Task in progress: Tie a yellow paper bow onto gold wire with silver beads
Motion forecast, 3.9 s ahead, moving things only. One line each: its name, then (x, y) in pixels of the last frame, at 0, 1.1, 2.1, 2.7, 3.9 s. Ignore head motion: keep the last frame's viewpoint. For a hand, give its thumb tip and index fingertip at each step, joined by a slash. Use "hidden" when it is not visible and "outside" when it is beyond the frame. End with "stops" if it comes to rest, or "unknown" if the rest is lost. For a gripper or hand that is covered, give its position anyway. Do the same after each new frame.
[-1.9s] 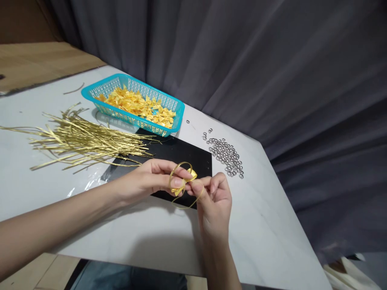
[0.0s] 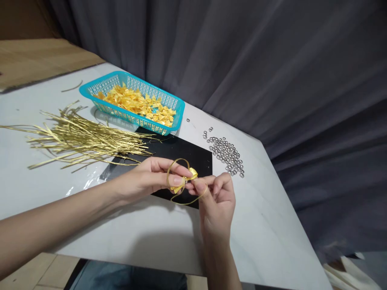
yellow paper bow: (184, 180) (185, 182) (184, 183) (183, 178) (184, 196)
looped gold wire: (185, 181) (186, 183) (185, 184) (185, 180) (185, 190)
left hand: (186, 181)/(187, 175) (187, 182)/(190, 177) (188, 185)/(190, 180) (185, 179)/(187, 174) (188, 196)/(190, 195)
right hand: (198, 178)/(214, 191) (195, 179)/(210, 193) (194, 180)/(212, 194) (197, 181)/(213, 184) (193, 191)/(187, 193)

